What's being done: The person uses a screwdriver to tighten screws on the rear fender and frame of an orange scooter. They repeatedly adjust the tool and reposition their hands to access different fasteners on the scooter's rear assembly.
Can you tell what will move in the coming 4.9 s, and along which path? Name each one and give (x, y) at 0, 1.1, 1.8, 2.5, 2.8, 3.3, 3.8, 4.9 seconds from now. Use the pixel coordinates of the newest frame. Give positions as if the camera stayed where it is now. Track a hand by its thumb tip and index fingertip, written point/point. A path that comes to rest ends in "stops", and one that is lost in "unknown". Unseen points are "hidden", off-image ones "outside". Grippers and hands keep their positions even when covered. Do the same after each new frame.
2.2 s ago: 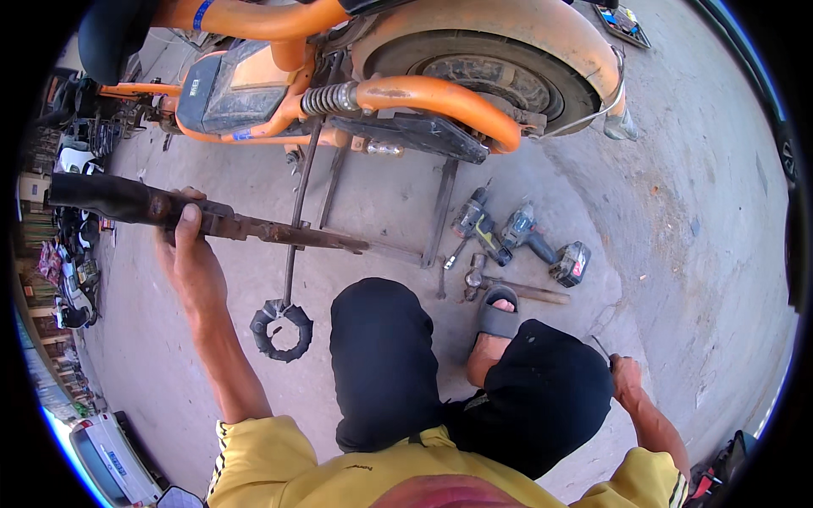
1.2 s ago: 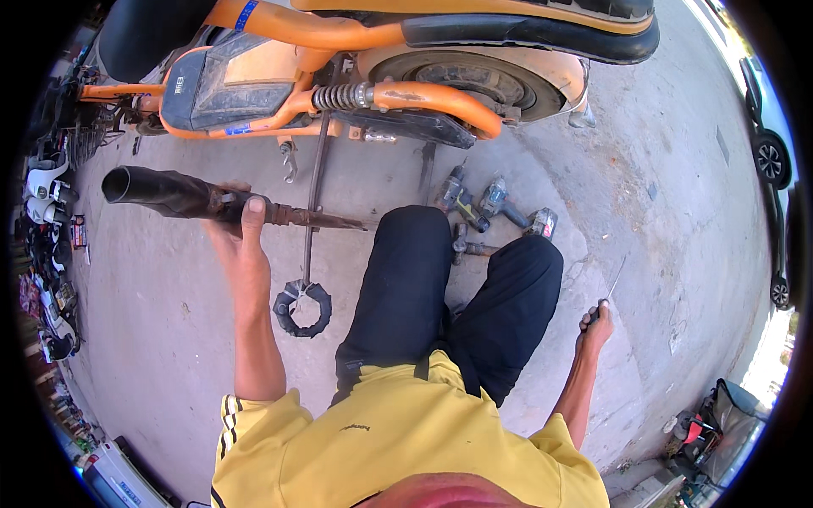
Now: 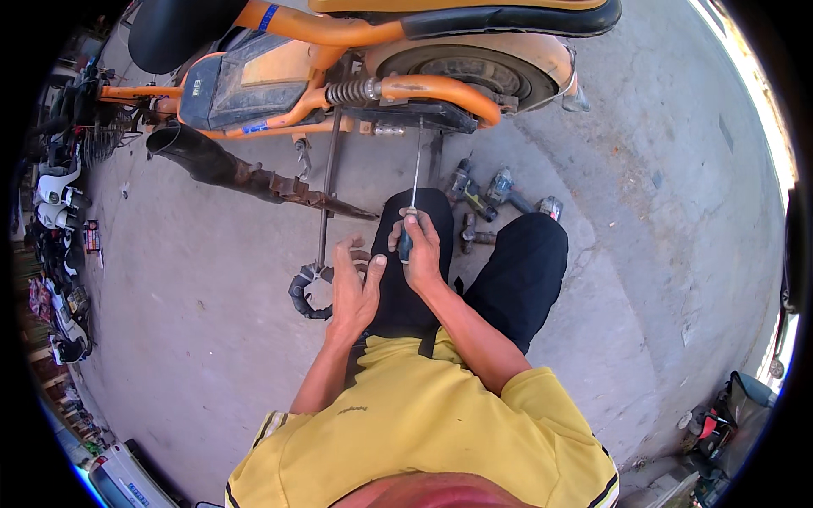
blue-handled screwdriver: (413, 203) (396, 192) (392, 193) (381, 192) (390, 192) (387, 197) (393, 199) (403, 193)
left hand: (379, 258)/(356, 235) (383, 229)/(377, 211) (377, 224)/(376, 209) (378, 226)/(366, 212) (388, 215)/(378, 210) (387, 224)/(375, 216) (390, 224)/(389, 219) (398, 218)/(393, 211)
right hand: (410, 215)/(402, 213) (432, 96)/(444, 74) (423, 117)/(432, 102) (413, 116)/(421, 105) (416, 116)/(428, 104) (411, 118)/(421, 106) (412, 115)/(426, 105) (423, 109)/(430, 98)

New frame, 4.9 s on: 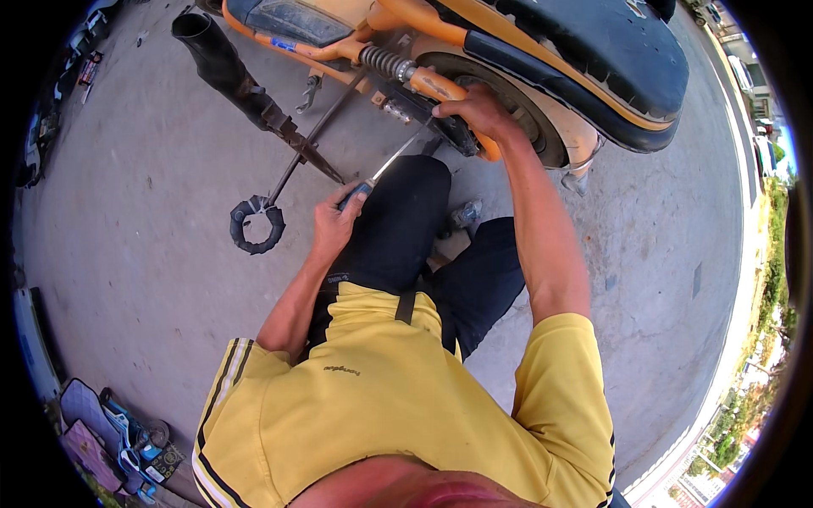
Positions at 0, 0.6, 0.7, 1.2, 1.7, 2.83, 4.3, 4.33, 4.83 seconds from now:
blue-handled screwdriver: (377, 175) (373, 175) (371, 172) (369, 176) (365, 181) (360, 177) (371, 184) (372, 183) (363, 177)
left hand: (361, 195)/(359, 187) (362, 193)/(354, 180) (360, 188)/(350, 174) (354, 181)/(350, 193) (344, 199)/(342, 194) (342, 193)/(341, 190) (358, 196)/(358, 200) (358, 196)/(358, 200) (358, 196)/(348, 187)
right hand: (437, 113)/(450, 106) (439, 115)/(453, 107) (437, 115)/(450, 109) (434, 119)/(436, 96) (446, 76)/(440, 64) (452, 86)/(451, 87) (453, 89)/(450, 100) stops

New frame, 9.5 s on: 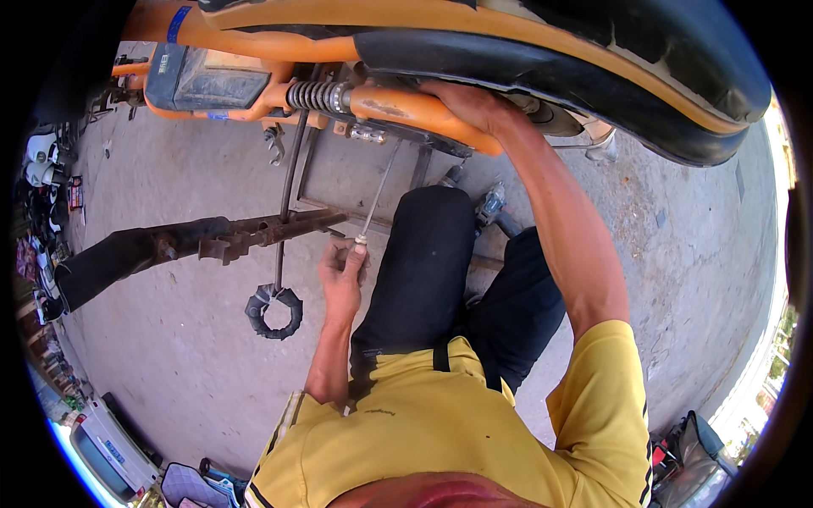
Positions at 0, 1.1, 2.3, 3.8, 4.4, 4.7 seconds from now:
left hand: (360, 245)/(357, 250) (330, 247)/(346, 241) (364, 270)/(349, 261) (342, 258)/(368, 271) (342, 256)/(362, 266) (368, 267)/(352, 263)
right hand: (414, 87)/(419, 78) (354, 260)/(353, 248) (355, 244)/(358, 244) (358, 249)/(354, 246) (357, 234)/(358, 242) (383, 214)/(387, 215)

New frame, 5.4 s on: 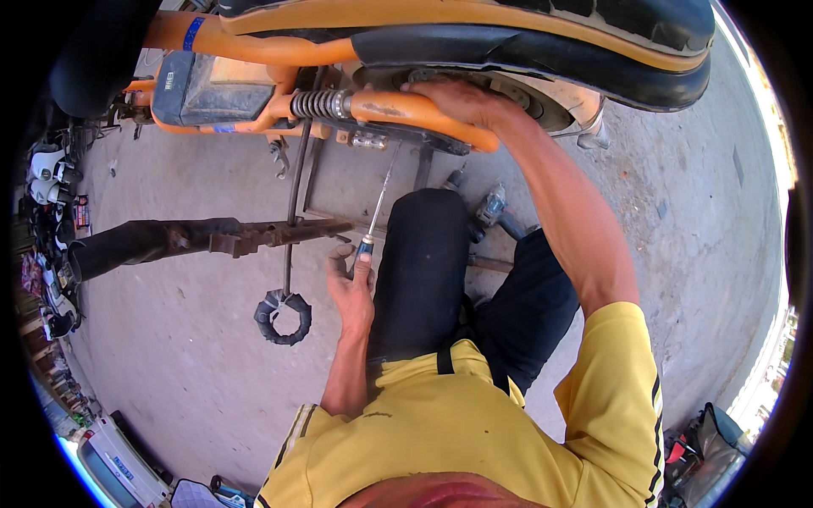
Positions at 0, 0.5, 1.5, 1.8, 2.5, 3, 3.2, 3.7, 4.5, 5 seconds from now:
blue-handled screwdriver: (371, 227) (371, 233) (351, 231) (350, 229) (351, 230) (340, 233) (336, 235) (336, 230) (344, 233) (349, 230)
left hand: (365, 254)/(357, 254) (357, 257)/(361, 259) (344, 264)/(338, 261) (348, 270)/(336, 264) (338, 263)/(347, 262) (336, 264)/(334, 259) (319, 266)/(337, 261) (331, 266)/(326, 259) (331, 271)/(333, 264) (330, 272)/(330, 267)
right hand: (404, 89)/(407, 94) (404, 92)/(397, 95) (444, 183)/(467, 148) (433, 187)/(455, 143) (420, 194)/(440, 145) (417, 193)/(443, 143) (418, 194)/(442, 144) (418, 189)/(443, 142) (422, 188)/(438, 143) (426, 187)/(443, 145)

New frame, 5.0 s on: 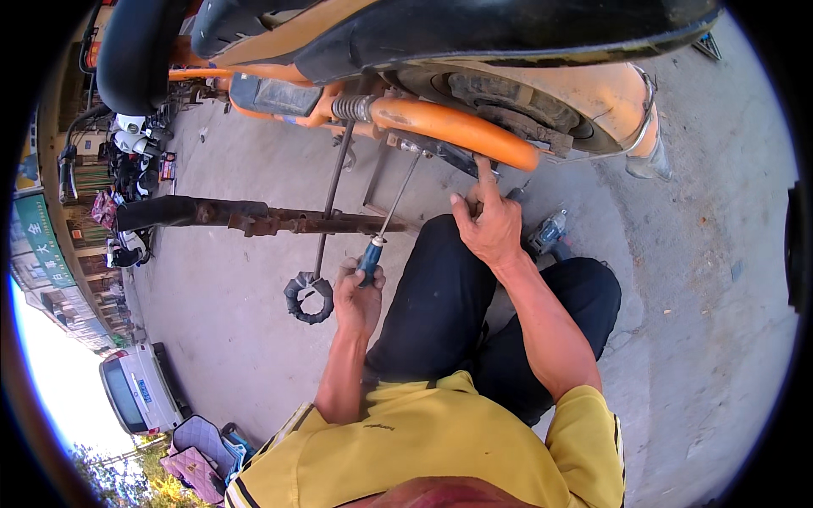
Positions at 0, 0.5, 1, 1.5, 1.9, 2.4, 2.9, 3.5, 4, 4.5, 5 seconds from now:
blue-handled screwdriver: (382, 230) (381, 228) (382, 230) (382, 230) (383, 231) (388, 233) (398, 228) stops
left hand: (355, 265)/(358, 261) (345, 257)/(362, 254) (353, 257)/(366, 256) (361, 265)/(359, 256) (352, 258)/(364, 255) (372, 258)/(374, 259) (382, 256)/(381, 254) (380, 253)/(367, 250) (379, 250)/(376, 252) (384, 250)/(376, 246) (381, 243)/(379, 246)
right hand: (459, 200)/(481, 156) (462, 199)/(483, 155) (466, 199)/(486, 156) (468, 194)/(490, 153) (468, 192)/(491, 152) (467, 190)/(489, 156) (433, 94)/(456, 94) (421, 88)/(438, 100) (430, 88)/(443, 104) stops

